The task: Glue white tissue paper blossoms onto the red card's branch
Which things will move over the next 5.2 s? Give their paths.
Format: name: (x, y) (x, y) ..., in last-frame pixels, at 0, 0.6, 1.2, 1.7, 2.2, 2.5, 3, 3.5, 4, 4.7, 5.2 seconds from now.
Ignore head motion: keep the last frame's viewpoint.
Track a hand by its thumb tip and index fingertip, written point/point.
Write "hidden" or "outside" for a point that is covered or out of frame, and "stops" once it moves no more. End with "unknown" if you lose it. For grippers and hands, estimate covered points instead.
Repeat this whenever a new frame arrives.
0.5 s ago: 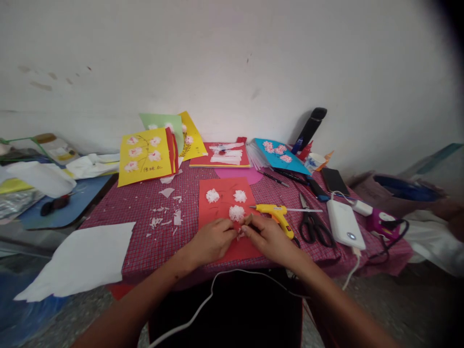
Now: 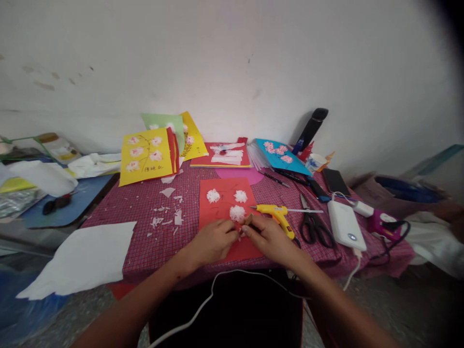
thin wooden stick: (248, 220) (248, 219) (248, 220) (259, 217) (254, 227) (254, 228) (255, 230) (254, 232) (254, 231) (255, 234) (260, 236)
right hand: (244, 227)/(244, 235) (245, 226)/(245, 234) (245, 227)/(245, 236) (255, 223)/(250, 225) (255, 229)/(247, 230) (252, 232)/(245, 232) (256, 234)/(248, 234) (253, 236)/(246, 237) (256, 234)/(248, 234) (259, 238)/(250, 237) (263, 239)/(255, 239)

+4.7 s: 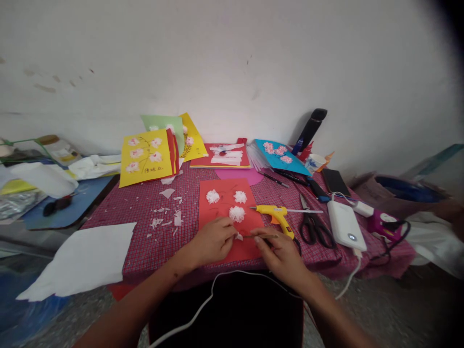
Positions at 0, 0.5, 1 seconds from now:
thin wooden stick: (254, 235) (259, 236) (264, 236)
left hand: (233, 237)/(237, 242) (231, 235)/(238, 238) (196, 223)/(197, 236)
right hand: (258, 238)/(249, 237) (262, 239)/(254, 240) (268, 242)/(263, 238)

